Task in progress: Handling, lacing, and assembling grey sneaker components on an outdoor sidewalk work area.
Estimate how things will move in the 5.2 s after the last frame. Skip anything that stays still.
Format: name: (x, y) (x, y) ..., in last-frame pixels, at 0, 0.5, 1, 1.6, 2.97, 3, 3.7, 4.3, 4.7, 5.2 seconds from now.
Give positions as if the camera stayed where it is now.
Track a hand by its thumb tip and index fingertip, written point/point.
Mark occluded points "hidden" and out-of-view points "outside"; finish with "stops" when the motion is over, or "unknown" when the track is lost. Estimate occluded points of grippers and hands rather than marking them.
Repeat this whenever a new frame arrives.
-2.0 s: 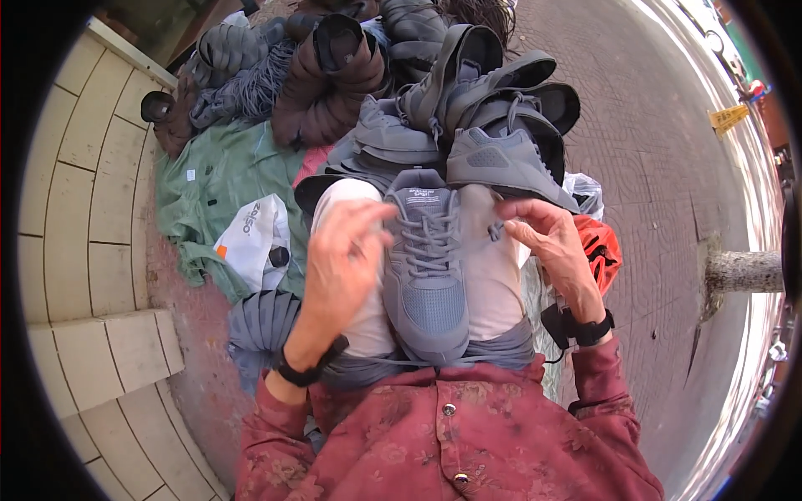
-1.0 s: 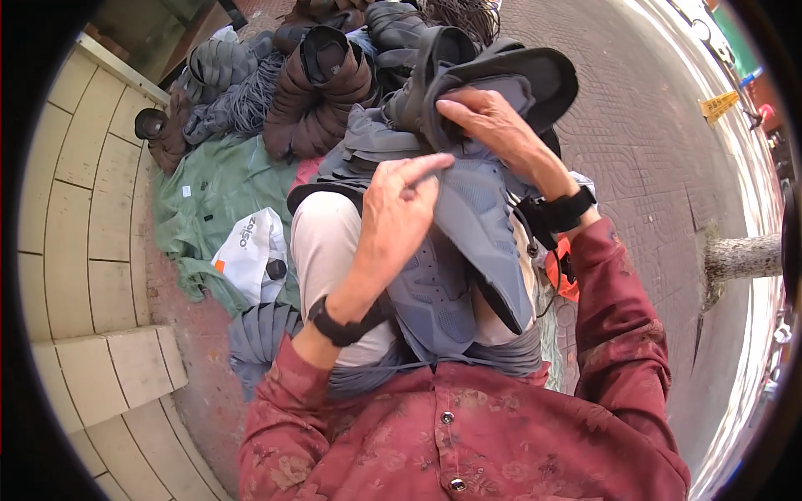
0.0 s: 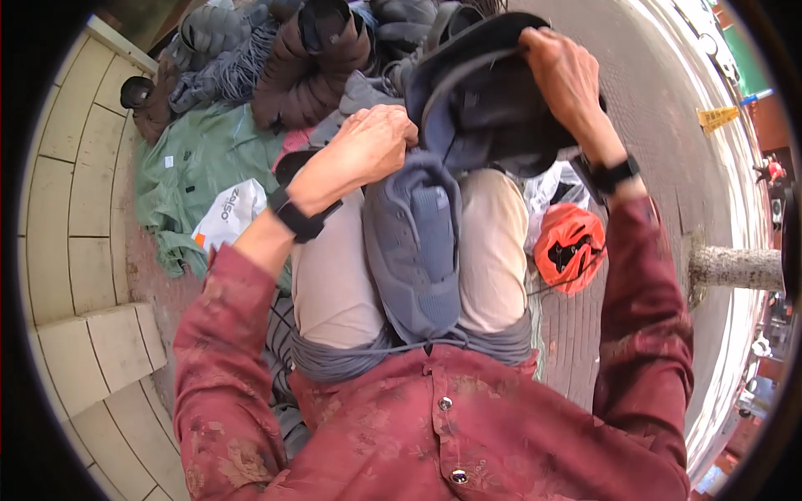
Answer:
laced grey sneaker upper: (491, 110) (504, 146) (517, 138) stops
nested stack of laced grey uppers: (482, 50) (505, 90) (506, 72) stops
grey mesh sneaker upper: (416, 248) (416, 248) (414, 263) (457, 221) (396, 214) (399, 213) (412, 255) (421, 267) (415, 270) (415, 279)
left hand: (398, 141)/(409, 137) (389, 228)/(406, 200) (392, 249)/(406, 217) (349, 254)/(357, 223) (347, 290)/(365, 263) (346, 289)/(369, 264) (364, 283)/(398, 276) (389, 296)/(418, 295) (376, 323)/(394, 331) (421, 210)/(418, 189)
right hand: (532, 52)/(525, 45) (567, 146)/(563, 112) (418, 200)/(388, 183) (457, 144)/(447, 124) (455, 170)/(419, 141) (454, 171)/(418, 139) (440, 163)/(389, 152) (434, 177)/(395, 155) (416, 160)/(400, 144) (466, 203)/(455, 188)

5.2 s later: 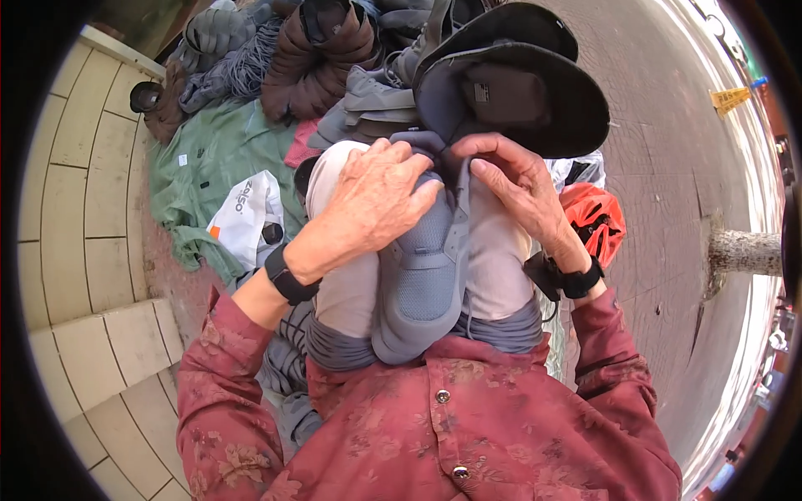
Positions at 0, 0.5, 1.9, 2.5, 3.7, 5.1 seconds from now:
grey mesh sneaker upper: (422, 253) (412, 245) (423, 250) (428, 272) (427, 258) (427, 258)
grey shoelace: hidden hidden hidden (459, 302) (483, 311) (480, 414)
left hand: (427, 183)/(423, 163) (397, 183)/(393, 161) (441, 183)/(431, 156) (442, 208)/(431, 186) (399, 248)/(407, 217) (429, 437)/(414, 435)
right hand: (471, 172)/(460, 159) (465, 245)/(441, 257) (447, 256)/(441, 262) (467, 306)/(462, 301) (505, 233)/(495, 220) (535, 397)/(526, 389)

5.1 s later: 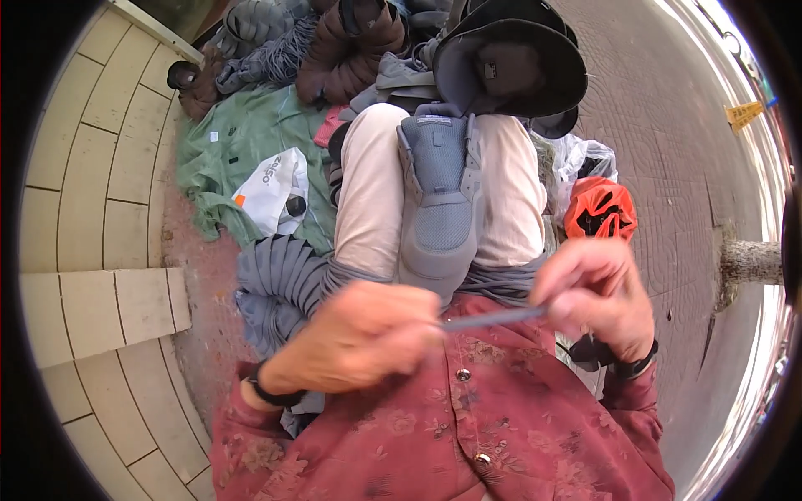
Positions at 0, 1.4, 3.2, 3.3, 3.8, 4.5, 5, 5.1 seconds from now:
grey shoelace: (491, 319) (501, 169) (520, 230) (517, 232) (451, 243) (434, 198) (489, 320) (515, 321)
left hand: (435, 341)/(418, 350) (472, 249)/(448, 255) (392, 250)/(387, 269) (401, 249)/(397, 266) (439, 246)/(426, 268) (175, 160)/(188, 175) unknown
right hand: (549, 302)/(539, 295) (572, 156)/(557, 157) (635, 227)/(633, 225) (627, 214)/(624, 210) (462, 238)/(454, 225) (592, 228)/(591, 230) (568, 263)/(569, 261) (559, 270)/(559, 267)

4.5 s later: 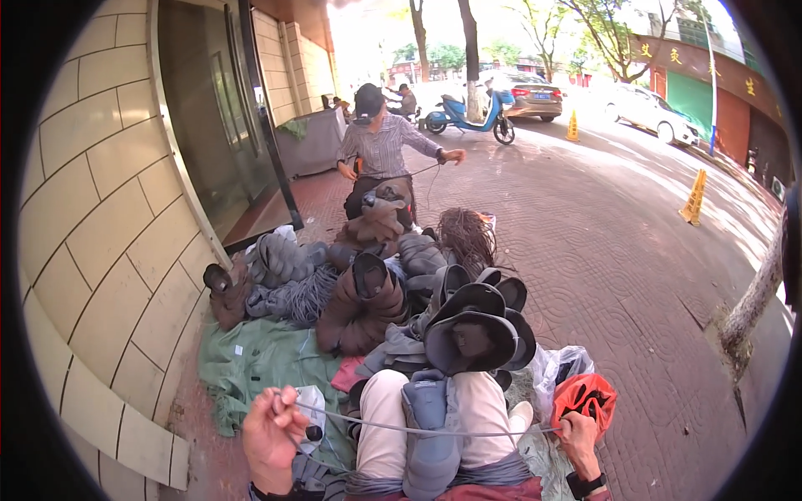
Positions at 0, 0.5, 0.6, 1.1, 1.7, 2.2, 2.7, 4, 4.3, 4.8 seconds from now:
grey shoelace: (426, 432) (473, 498) (494, 496) (471, 491) (473, 466) (413, 446) (420, 478) stops
left hand: (262, 388)/(274, 402) outside outside outside outside (331, 436)/(312, 371) (401, 434)/(410, 441) (404, 429)/(413, 441) unknown
right hand: (562, 420)/(563, 421) (556, 452)/(558, 450) (551, 460)/(551, 458) (552, 448)/(553, 449) (503, 413)/(501, 412) (481, 411)/(480, 404) (455, 431)/(453, 423) (446, 432)/(446, 426) (452, 429)/(443, 423) (449, 427)/(436, 414)

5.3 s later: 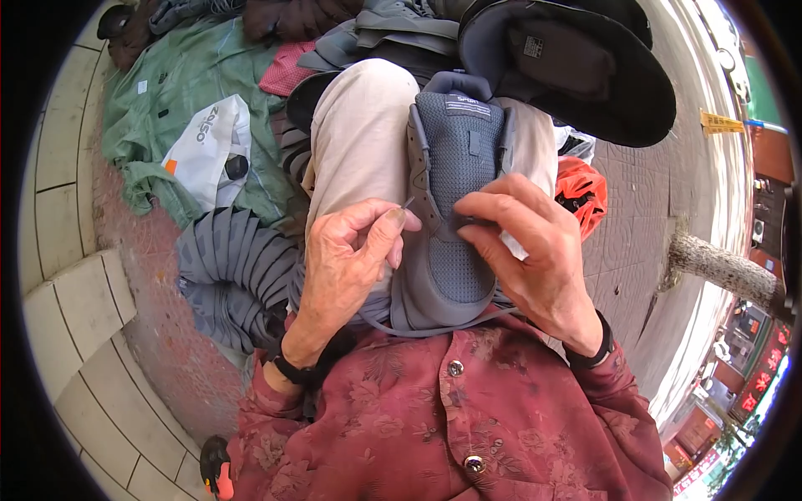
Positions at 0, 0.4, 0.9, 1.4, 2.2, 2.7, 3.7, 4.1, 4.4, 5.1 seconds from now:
grey mesh sneaker upper: (454, 213) (445, 235) (451, 226) (451, 226) (451, 226) (438, 232) (442, 209) stops
grey shoelace: (432, 332) (422, 341) (446, 217) (340, 185) (340, 199) (317, 193) (324, 181) (462, 199) (448, 192) (475, 216)
left hand: (401, 212)/(412, 228) (403, 216)/(417, 204) (402, 202)/(420, 201) (46, 338)/(43, 325) unknown
right hand: (479, 227)/(477, 208) (446, 228)/(456, 219) (461, 162)/(461, 154) (469, 163)/(457, 156) (517, 403)/(519, 378) (441, 220)/(434, 207) (515, 318)/(472, 268) (679, 224)/(682, 206) (623, 266)/(622, 255) (559, 214)/(553, 217)

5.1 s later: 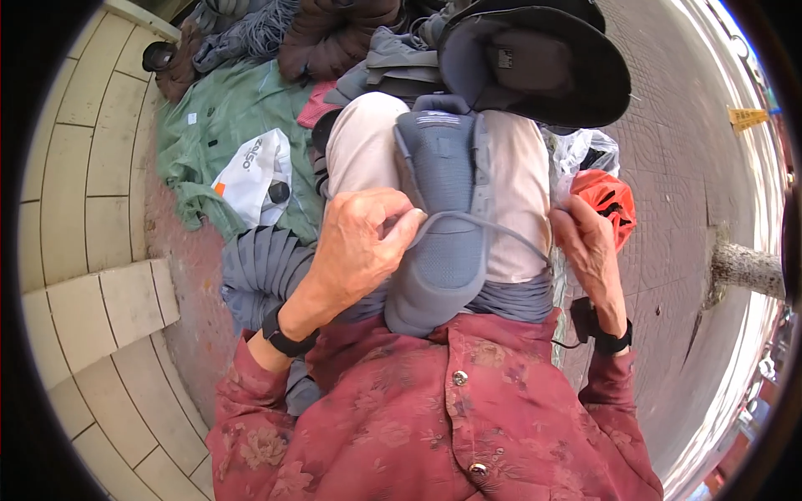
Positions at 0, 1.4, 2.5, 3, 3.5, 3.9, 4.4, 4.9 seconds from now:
grey mesh sneaker upper: (442, 215) (438, 207) (436, 179) (431, 175) (435, 207) stops
grey shoelace: (466, 217) (471, 219) (465, 200) (359, 150) (372, 229) (417, 223) (417, 227) (419, 233)
left hand: (419, 218)/(407, 221) (464, 216)/(467, 205) (458, 208)/(455, 199) (248, 68)/(243, 66) (198, 145)/(194, 153) (200, 160)/(200, 158) (185, 161)/(185, 159) (131, 175)/(130, 174)
right hand: (558, 213)/(555, 217) (472, 235)/(484, 238) (476, 212)/(477, 185) (453, 215)/(458, 194) (496, 221)/(501, 213) (481, 238)/(492, 226) (489, 236)/(497, 228) (479, 238)/(488, 220)

